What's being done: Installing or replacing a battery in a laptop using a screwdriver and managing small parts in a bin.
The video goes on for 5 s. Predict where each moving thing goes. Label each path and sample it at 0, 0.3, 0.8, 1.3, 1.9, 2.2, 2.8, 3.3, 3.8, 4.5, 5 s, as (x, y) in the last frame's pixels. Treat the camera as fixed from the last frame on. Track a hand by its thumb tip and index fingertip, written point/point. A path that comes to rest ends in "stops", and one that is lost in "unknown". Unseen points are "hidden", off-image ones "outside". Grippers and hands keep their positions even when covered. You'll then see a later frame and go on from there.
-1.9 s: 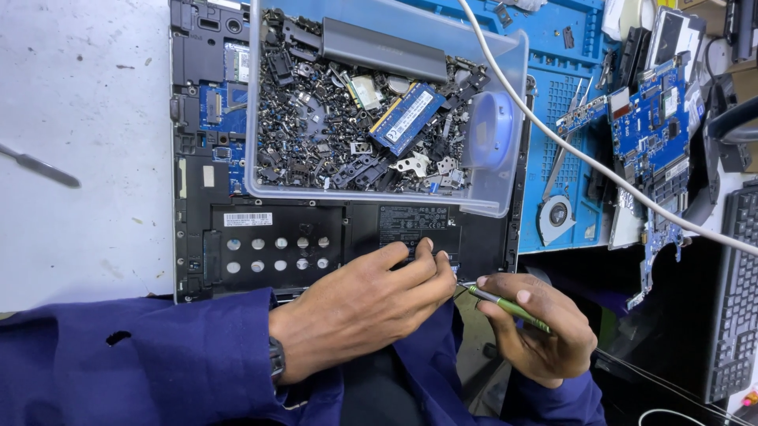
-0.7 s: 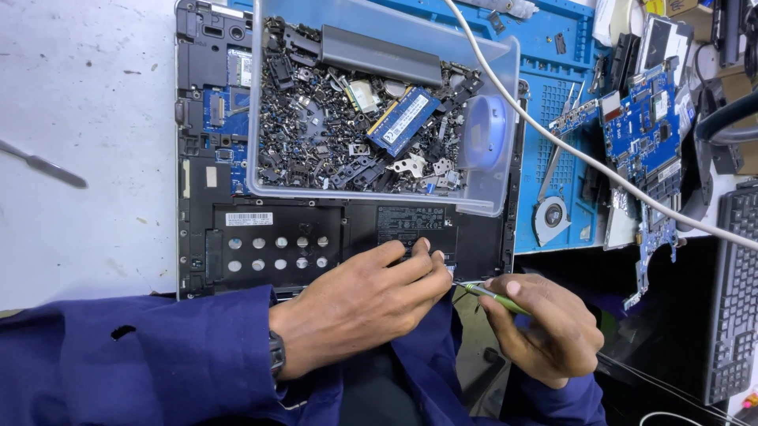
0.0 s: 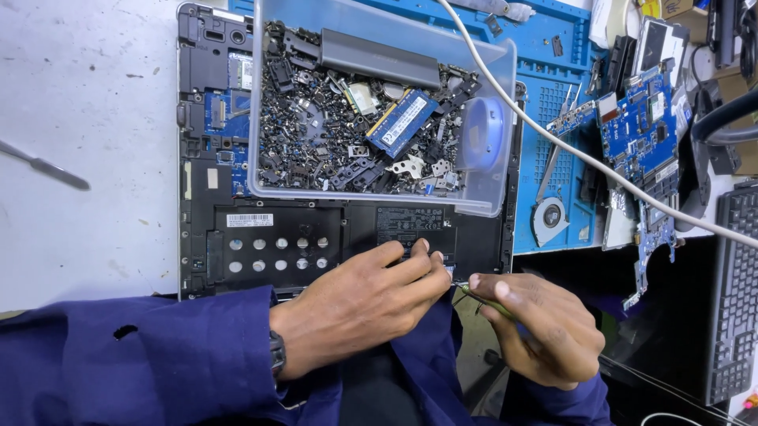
green precision screwdriver: (496, 304) (498, 299) (500, 304) (500, 302) (534, 304) (535, 294) (529, 306) (531, 302) (573, 309) (582, 310) (569, 302)
left hand: (420, 285)/(437, 267) (421, 284)/(440, 265) (419, 285)/(439, 267) (420, 286)/(440, 265) (423, 294)/(442, 264) (431, 294)/(444, 264) (402, 291)/(415, 264) (328, 283)/(354, 249) (311, 329)/(317, 244) (297, 287)/(315, 271) (296, 280)/(307, 273)
right hand: (485, 303)/(499, 285) (470, 297)/(506, 280) (478, 308)/(511, 294) (480, 305)/(509, 290) (521, 315)/(550, 292) (528, 303)/(544, 279) (525, 321)/(551, 295) (534, 311)/(551, 291) (582, 300)/(615, 300) (579, 301)/(608, 313) (564, 294)/(593, 301)

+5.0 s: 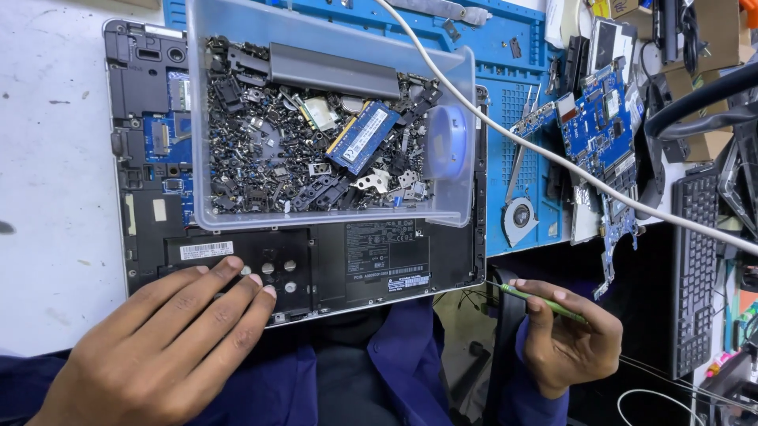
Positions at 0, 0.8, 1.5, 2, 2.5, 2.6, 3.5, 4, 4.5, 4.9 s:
green precision screwdriver: (540, 302) (532, 295) (530, 295) (528, 290) (532, 288) (536, 292) (533, 286) (533, 287) (538, 285) (532, 293)
left hand: (252, 309)/(265, 299) (254, 302)/(263, 297) (250, 300)/(260, 294) (312, 359)/(320, 316) (450, 313)/(487, 265) stops
right hand: (534, 294)/(563, 299) (536, 293)/(558, 292) (520, 297)/(554, 279) (508, 293)/(550, 273) (527, 289)/(550, 268) (525, 290)/(555, 266) (519, 285)/(552, 266) (524, 291)/(548, 272) (510, 279)/(548, 272) (516, 300)/(533, 287)

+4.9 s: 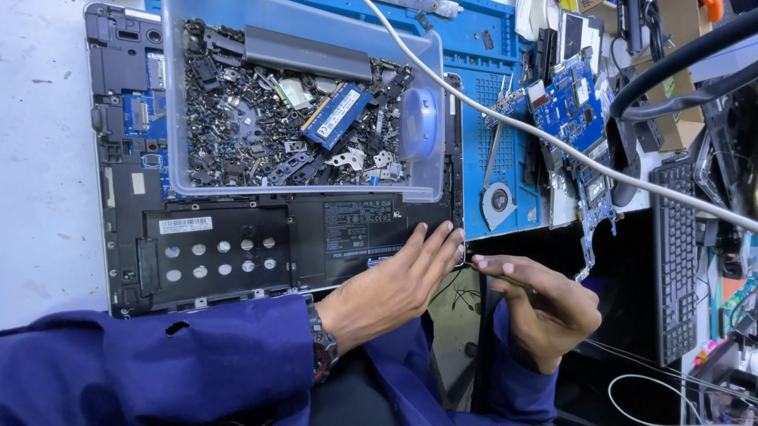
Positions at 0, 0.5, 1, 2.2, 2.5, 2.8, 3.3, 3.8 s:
green precision screwdriver: (505, 275) (511, 272) (559, 257) (505, 202) hidden hidden hidden hidden
left hand: (431, 296)/(464, 251) (430, 294)/(465, 250) (425, 291)/(467, 255) (254, 150)/(265, 156) (242, 113)/(234, 148) (241, 110)/(245, 133) (246, 108)/(247, 136) (228, 97)/(237, 127)
right hand: (491, 283)/(505, 268) (487, 270)/(516, 263) (535, 244)/(551, 231) (493, 192)/(487, 180) (479, 186)/(469, 169) (471, 205)/(457, 190) (468, 210)/(455, 194) (467, 217)/(455, 198)

